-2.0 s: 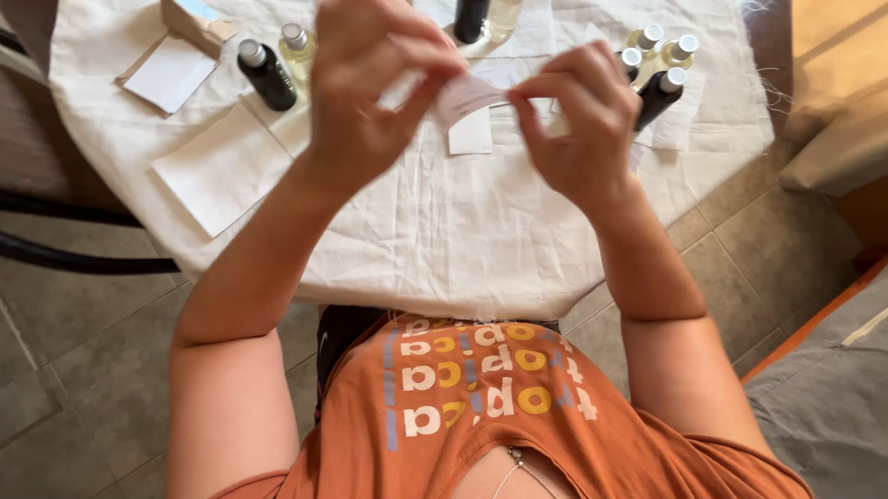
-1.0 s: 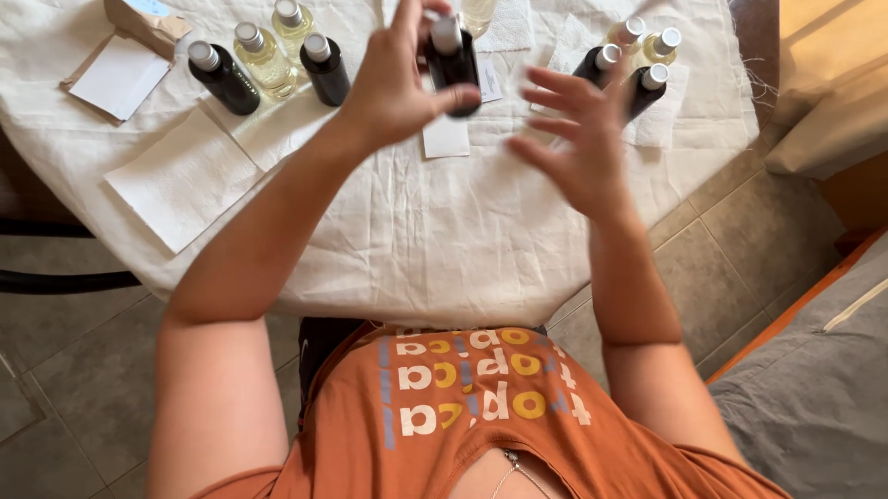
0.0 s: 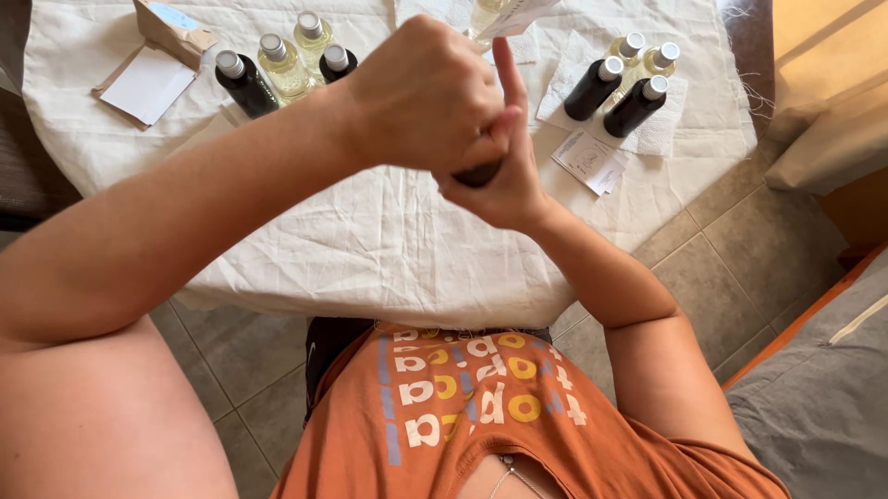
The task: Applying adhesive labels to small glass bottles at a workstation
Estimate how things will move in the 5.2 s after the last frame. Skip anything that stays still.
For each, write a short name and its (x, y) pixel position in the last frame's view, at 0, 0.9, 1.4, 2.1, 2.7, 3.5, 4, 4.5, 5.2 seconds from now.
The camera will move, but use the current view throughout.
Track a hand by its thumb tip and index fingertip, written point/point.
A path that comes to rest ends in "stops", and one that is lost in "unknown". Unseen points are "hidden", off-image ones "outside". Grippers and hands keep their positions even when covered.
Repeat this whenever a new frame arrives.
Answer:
dark glass bottle with silver cap: (479, 166) (417, 127) (414, 99) (418, 114) stops
white printed adhesive label: (519, 14) (536, 10) (484, 117) (430, 143) stops
left hand: (510, 115)/(452, 124) (434, 161)/(436, 100) (362, 83)/(440, 80) (345, 91)/(440, 90) (347, 88)/(441, 92) (350, 88)/(442, 90) (351, 90)/(442, 91) (361, 94)/(444, 88) (361, 98)/(441, 93)
right hand: (434, 161)/(503, 56) (476, 186)/(534, 55) (525, 122)/(537, 114) (467, 140)/(478, 134) (469, 139)/(479, 132) (466, 137)/(476, 130) (458, 139)/(476, 135) (442, 137)/(475, 136) (430, 139)/(482, 126)

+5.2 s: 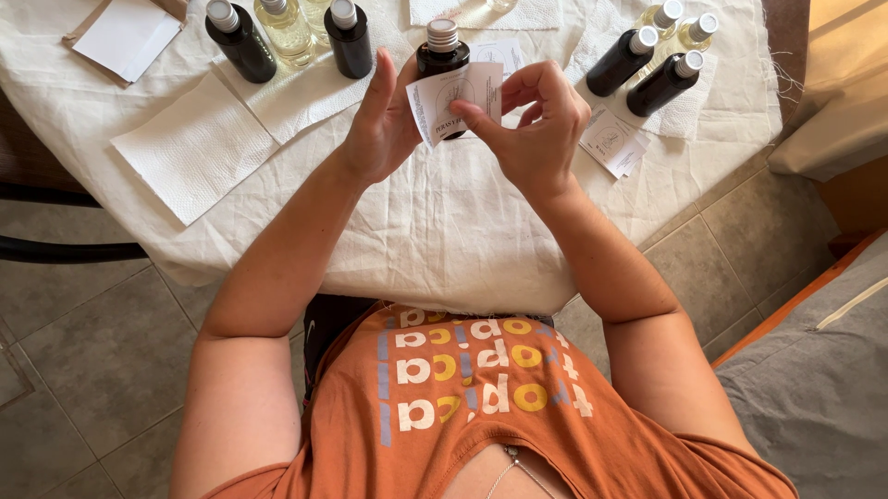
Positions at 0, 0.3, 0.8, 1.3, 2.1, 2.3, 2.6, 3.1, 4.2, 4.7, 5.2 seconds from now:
dark glass bottle with silver cap: (444, 79) (444, 81) (436, 77) (437, 84) (470, 85) (469, 91) (471, 95) (465, 93) (456, 97) stops
white printed adhesive label: (455, 103) (452, 102) (441, 97) (437, 104) (466, 99) (463, 111) (466, 113) (460, 108) (446, 114) (441, 107) (439, 109)
left hand: (381, 54)/(467, 52) (374, 49)/(470, 48) (362, 35)/(462, 47) (353, 38)/(471, 70) (458, 180)/(442, 9) (465, 154)/(448, 37) (461, 139)/(450, 43) (456, 137)/(448, 40) (446, 152)/(438, 41) (441, 148)/(431, 34) (436, 158)/(431, 38)
right hand: (453, 105)/(511, 93) (459, 92)/(544, 1) (434, 125)/outside (436, 100)/outside (460, 142)/(497, 33) (463, 151)/(492, 37) (505, 110)/(480, 55) (468, 147)/(473, 78) (469, 159)/(471, 76) stops

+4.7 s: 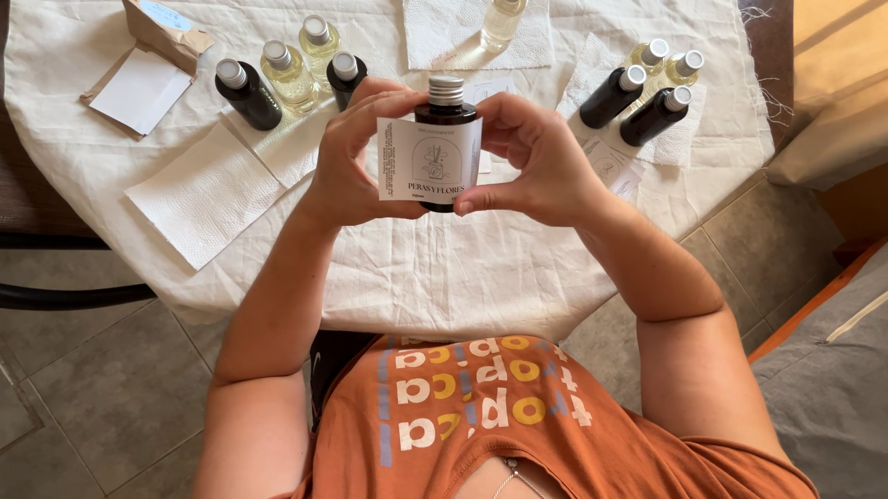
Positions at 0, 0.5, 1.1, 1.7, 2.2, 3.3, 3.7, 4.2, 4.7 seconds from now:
dark glass bottle with silver cap: (444, 147) (443, 150) (444, 157) (445, 166) (447, 169) (456, 125) (453, 120) stops
white printed adhesive label: (436, 161) (434, 163) (433, 169) (431, 177) (431, 180) (455, 144) (451, 138) stops
left hand: (437, 197)/(424, 97) (433, 208)/(424, 99) (429, 217)/(429, 106) (427, 225)/(438, 116) (426, 228)/(437, 118) (453, 166)/(431, 87) (468, 177)/(419, 84) (474, 168)/(429, 87) (473, 161)/(431, 91)
right hand: (462, 209)/(460, 128) (464, 206)/(462, 133) (468, 215)/(469, 139) (475, 221)/(470, 148) (479, 164)/(462, 160) (462, 119)/(448, 100) (455, 131)/(452, 94) (460, 119)/(454, 96) (454, 121)/(451, 101)

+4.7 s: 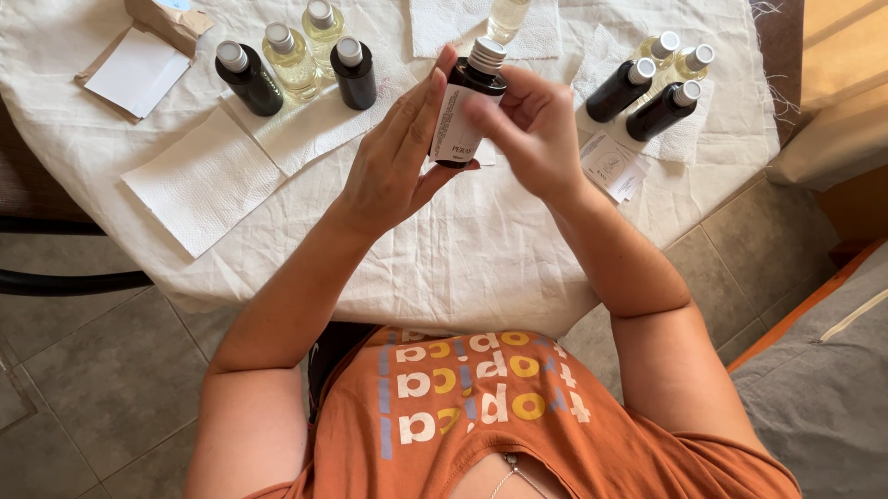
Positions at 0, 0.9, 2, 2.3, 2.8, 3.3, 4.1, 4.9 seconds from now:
dark glass bottle with silver cap: (466, 107) (457, 121) (460, 127) (450, 122) (455, 128) (454, 123) (426, 109) (440, 161)
white printed adhesive label: (462, 125) (458, 142) (455, 155) (453, 137) (457, 149) (456, 145) (429, 127) (441, 174)
left hand: (480, 153)/(441, 78) (468, 160)/(436, 73) (461, 137)/(449, 87) (470, 155)/(424, 78) (475, 159)/(427, 86) (462, 136)/(430, 82) (460, 165)/(391, 59) (458, 225)/(435, 106)
right hand: (462, 111)/(460, 90) (448, 169)/(450, 95) (434, 137)/(451, 103) (441, 165)/(451, 111) (471, 129)/(460, 118) (472, 109)/(460, 121) (454, 168)/(436, 114) (483, 159)/(413, 157)

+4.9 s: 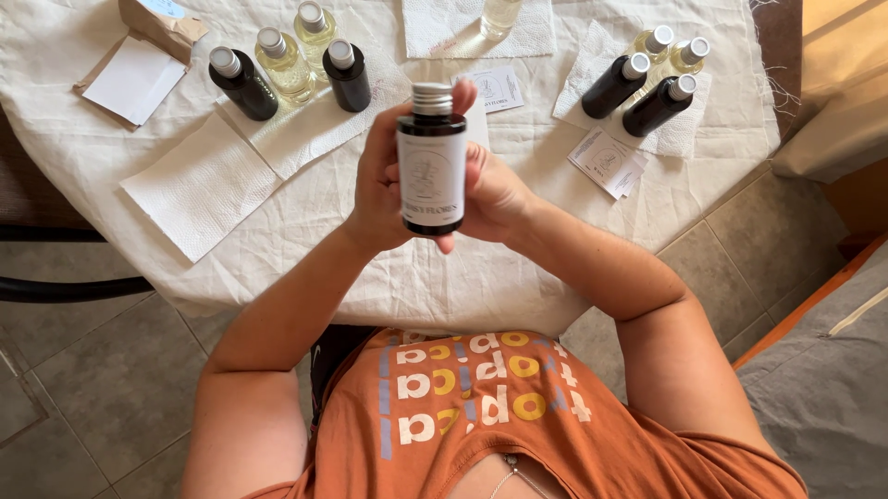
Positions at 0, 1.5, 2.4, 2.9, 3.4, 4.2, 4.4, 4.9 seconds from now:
dark glass bottle with silver cap: (431, 162) (405, 171) hidden hidden outside stops
clear glass bottle with silver cap: (499, 15) (499, 15) (499, 15) (499, 15) outside (423, 137) (418, 128) (423, 158)
left hand: (450, 226)/(424, 108) (465, 170)/(450, 150) (458, 149)/(454, 143) (451, 143)/(456, 145) (435, 115)/(436, 115) (462, 160)/(439, 157) (445, 143)/(420, 137) (462, 177)/(447, 181)
right hand: (473, 160)/(404, 159) (431, 108)/(473, 135) unknown

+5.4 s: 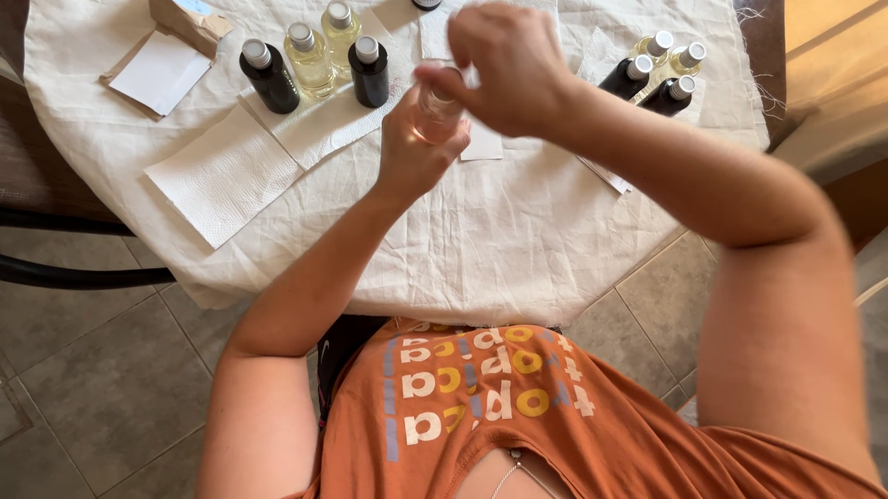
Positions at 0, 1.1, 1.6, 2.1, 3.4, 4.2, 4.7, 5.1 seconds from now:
clear glass bottle with silver cap: (438, 108) (449, 94) (449, 98) (463, 99) (443, 167) (444, 131) (443, 124) hidden
white printed adhesive label: (500, 98) (500, 98) (500, 98) (500, 98) (508, 33) (514, 75) (485, 102) (480, 106)
blank white backing paper: (483, 141) (483, 141) (483, 141) (483, 141) (483, 141) (523, 109) (526, 114) (529, 121)
left hand: (466, 131)/(451, 104) (398, 72)/(477, 74) (394, 79)/(475, 78) (438, 89)/(450, 101) (444, 200)/(446, 155) (453, 162)/(450, 113) (467, 137)/(439, 65) (469, 134)/(486, 58)
right hand: (423, 62)/(468, 71) (476, 68)/(451, 67) (465, 103)/(451, 66) (451, 123)/(474, 71) (511, 72)/(527, 64) (524, 94)/(536, 77) (500, 109)/(497, 106) (473, 142)/(471, 104)

